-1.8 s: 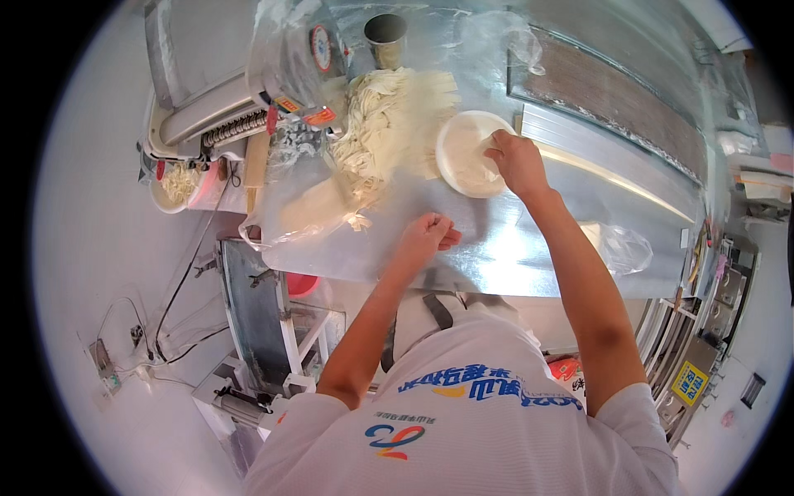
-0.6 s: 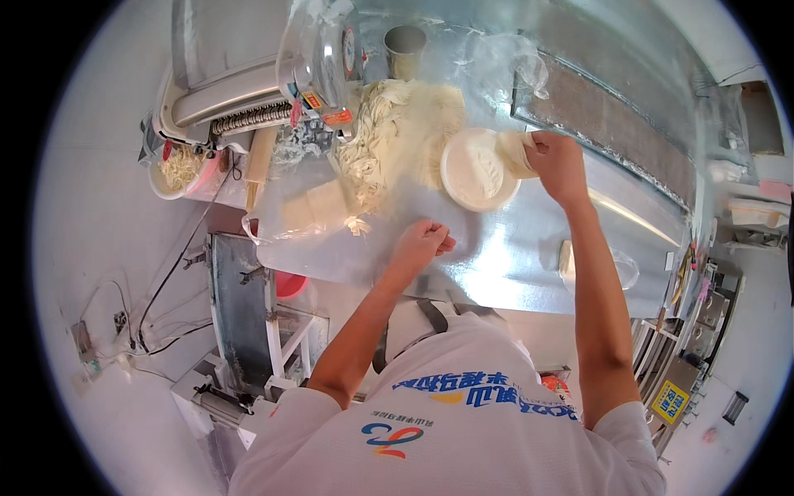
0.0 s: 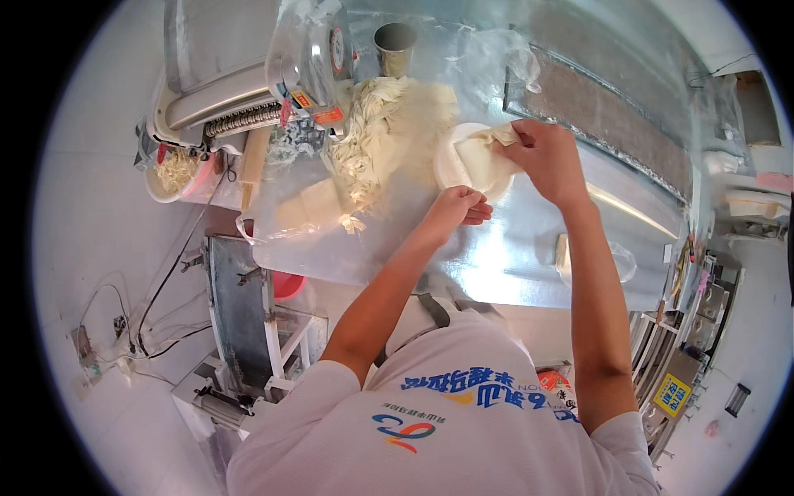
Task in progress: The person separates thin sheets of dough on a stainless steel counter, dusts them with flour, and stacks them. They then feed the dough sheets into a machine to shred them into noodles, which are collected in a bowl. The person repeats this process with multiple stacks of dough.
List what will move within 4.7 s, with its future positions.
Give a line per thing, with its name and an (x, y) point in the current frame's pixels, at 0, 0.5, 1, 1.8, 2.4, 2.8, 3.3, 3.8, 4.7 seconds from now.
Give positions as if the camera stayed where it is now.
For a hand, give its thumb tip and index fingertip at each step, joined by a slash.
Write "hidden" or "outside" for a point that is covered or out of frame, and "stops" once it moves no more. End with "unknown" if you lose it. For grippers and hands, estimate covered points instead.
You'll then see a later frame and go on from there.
stack of square dough sheets: (486, 156) (501, 185) (503, 195) (451, 158) (459, 145) (506, 153) (562, 259) (594, 251) (630, 279)
left hand: (479, 191)/(486, 199) (492, 165)/(528, 166) (497, 176)/(500, 179) (473, 153)/(462, 141) (470, 141)/(463, 128) (517, 156)/(523, 142) (581, 245)/(582, 224) (618, 251)/(609, 233) (634, 255)/(627, 241)
right hand: (507, 147)/(513, 138) (514, 180)/(517, 171) (529, 190)/(528, 191) (542, 266)/(535, 265) (541, 267)/(534, 265) (542, 263)/(534, 262) (611, 248)/(589, 227) (640, 278)/(618, 258) (665, 323)/(664, 292)

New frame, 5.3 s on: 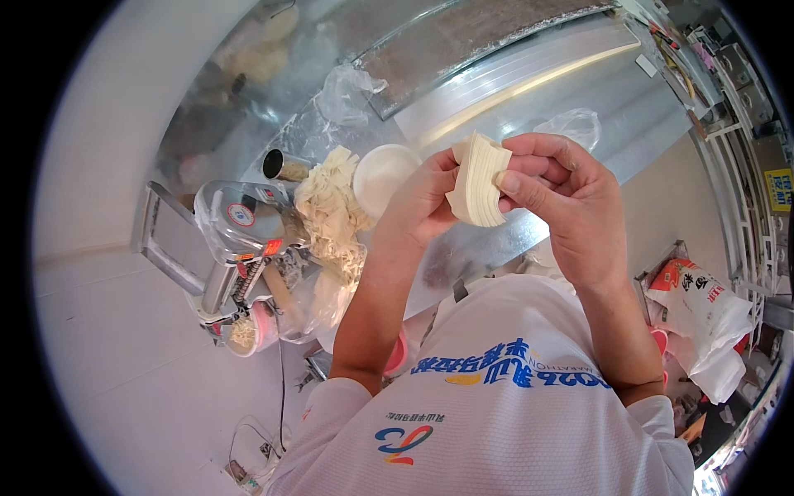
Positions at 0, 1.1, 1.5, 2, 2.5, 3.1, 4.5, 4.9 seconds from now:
stack of square dough sheets: (479, 181) (573, 119) (568, 153) (563, 135) (558, 143) stops
stack of square dough sheets: hidden hidden hidden hidden hidden hidden (304, 308) (349, 276)
clear plastic bag: (571, 126) (571, 126) (563, 143) (559, 141) (559, 141) (551, 156) (552, 148) (552, 148)
left hand: (466, 164)/(488, 146) (534, 156)/(514, 158) (543, 173)/(536, 181) (542, 159)/(547, 165) (538, 157)/(543, 162) (536, 160)/(535, 163) (289, 328)/(292, 321) (290, 329)/(295, 323)
right hand: (511, 174)/(509, 145) (564, 146)/(548, 141) (557, 162)/(549, 165) (558, 137)/(551, 134) (555, 145)/(550, 143) (566, 149)/(571, 147) (316, 314)/(306, 316) (344, 273)/(345, 266)

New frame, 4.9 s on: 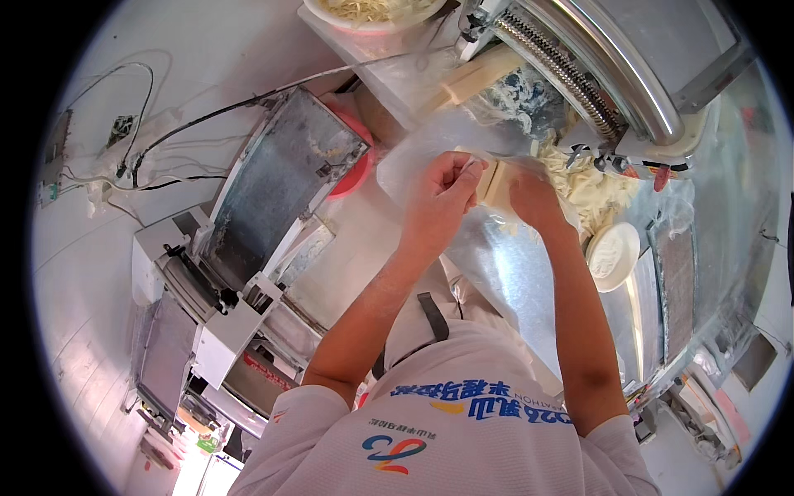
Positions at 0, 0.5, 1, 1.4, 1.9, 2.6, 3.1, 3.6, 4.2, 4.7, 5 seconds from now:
stack of square dough sheets: (502, 187) (502, 190) (506, 191) (559, 277) (559, 323) (601, 248) (626, 272) (617, 301) (614, 256) (627, 253) (627, 253)
left hand: (479, 166)/(486, 169) (473, 166)/(481, 170) (470, 169)/(475, 168) (486, 244)/(533, 242) (570, 314)/(559, 298) (551, 302)/(539, 299) (566, 286)/(557, 287) (631, 289)/(627, 287) (615, 267)/(618, 251) (631, 263)/(633, 251) (633, 252)/(636, 239)
right hand: (513, 188)/(515, 180) (515, 186)/(517, 171) (515, 208)/(515, 190) (581, 285)/(584, 264) (584, 310)/(566, 301) (607, 248)/(612, 250) (641, 270)/(635, 264) (631, 297)/(625, 290) (599, 313)/(592, 306) (591, 334)/(582, 329) (597, 334)/(587, 328)

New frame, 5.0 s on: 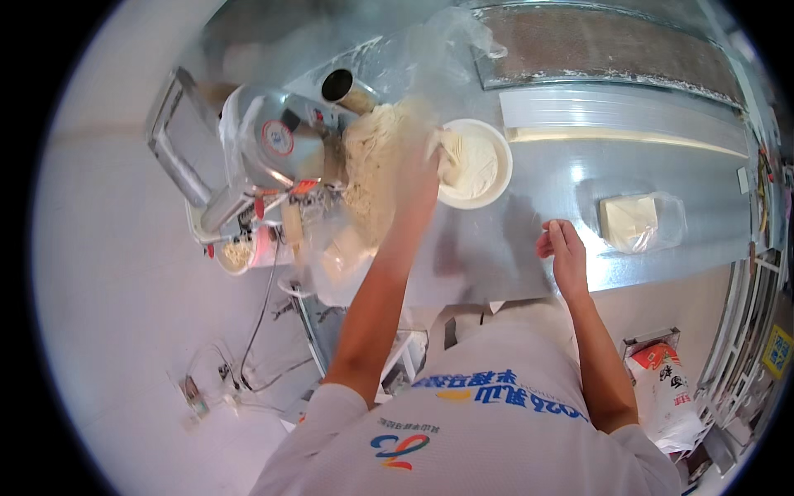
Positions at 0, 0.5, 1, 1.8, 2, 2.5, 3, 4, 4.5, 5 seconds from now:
stack of square dough sheets: (444, 157) (469, 209) (466, 251) (457, 171) (462, 170) (476, 159) (441, 172) (452, 256) (452, 249) (453, 169)
left hand: (435, 155)/(432, 141) (473, 210)/(463, 176) (457, 226)/(459, 211) (436, 272)/(446, 275) (429, 288)/(440, 290) (440, 291)/(450, 293) (442, 227)/(470, 232) (479, 282)/(419, 206) (442, 239)/(462, 227) (463, 174)/(453, 159)
right hand: (551, 226)/(540, 233) (524, 193)/(499, 167) (468, 236)/(457, 226) (452, 164)/(457, 152) (456, 160)/(463, 149) (477, 147)/(479, 135) (436, 161)/(446, 147) (454, 230)/(444, 220) (457, 226)/(463, 228) (534, 250)/(529, 252)

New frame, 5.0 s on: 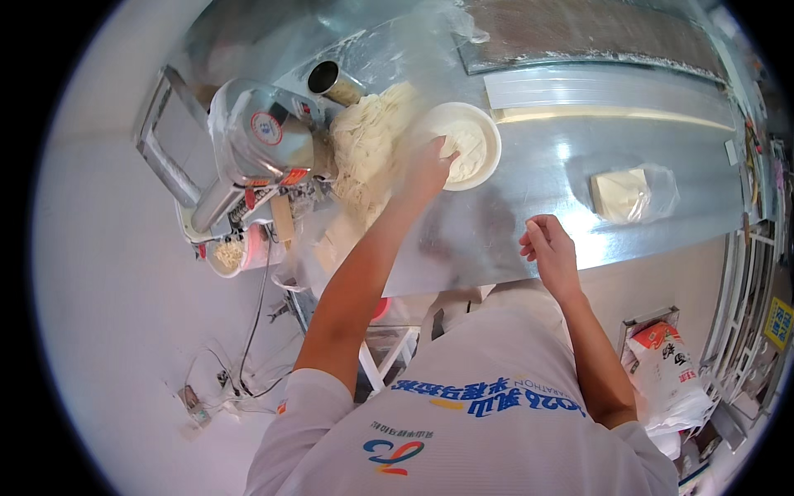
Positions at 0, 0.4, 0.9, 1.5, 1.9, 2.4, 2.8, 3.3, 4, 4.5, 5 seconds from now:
stack of square dough sheets: (447, 150) (454, 148) (431, 142) (452, 166) (492, 180) (510, 186) (521, 225) (542, 265) (674, 223) (638, 192) (626, 188)
left hand: (456, 154)/(446, 141) (453, 156)/(451, 133) (435, 139)/(418, 123) (444, 163)/(441, 141) (492, 178)/(491, 154) (508, 181)/(511, 158) (492, 197)/(502, 167) (517, 237)/(526, 208) (665, 222)/(656, 218) (633, 198)/(630, 197) (619, 195)/(620, 196)
right hand: (531, 224)/(527, 227) (552, 228)/(546, 231) (551, 220)/(545, 223) (520, 186)/(509, 190) (513, 159)/(487, 158) (558, 160)/(512, 161) (569, 260)/(558, 219) (570, 298)/(563, 258) (676, 215)/(669, 207) (637, 181)/(630, 176) (624, 176)/(616, 172)

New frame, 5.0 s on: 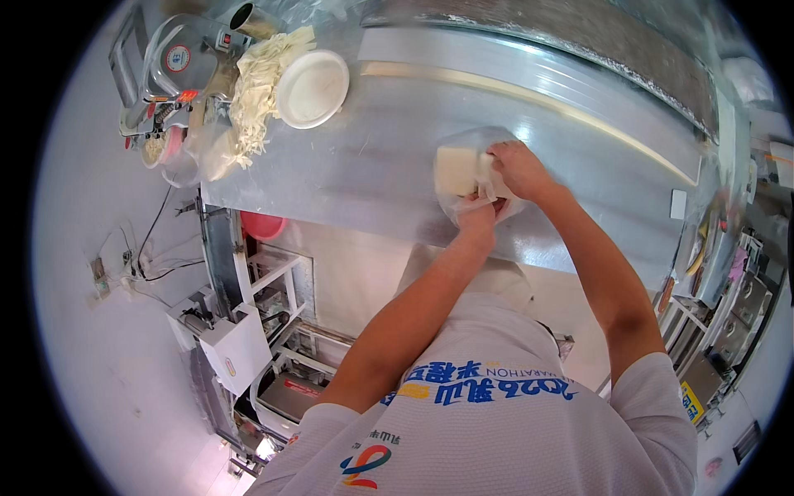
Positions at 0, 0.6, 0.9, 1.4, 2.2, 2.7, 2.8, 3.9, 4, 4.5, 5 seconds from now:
clear plastic bag: (479, 176) (489, 182) (498, 181) (506, 192) (496, 180) (494, 179) (488, 180) (479, 177) stops
left hand: (486, 183)/(492, 186) (468, 186)/(453, 169) (448, 175)/(448, 186) (458, 175)/(461, 180) (447, 184)/(453, 180) (465, 166)/(478, 168) (473, 164)/(481, 161) (477, 155)/(483, 148) (477, 156)/(483, 150) (450, 149)/(453, 148) (444, 160)/(443, 147)
right hand: (498, 165)/(492, 157) (524, 192)/(539, 171) (557, 197)/(557, 190) (567, 202)/(565, 205) (550, 194)/(561, 165) (531, 152)/(519, 156) (513, 141)/(499, 151) (488, 169)/(486, 171) (488, 179)/(484, 177) (502, 206)/(503, 200) (504, 206)/(510, 185)

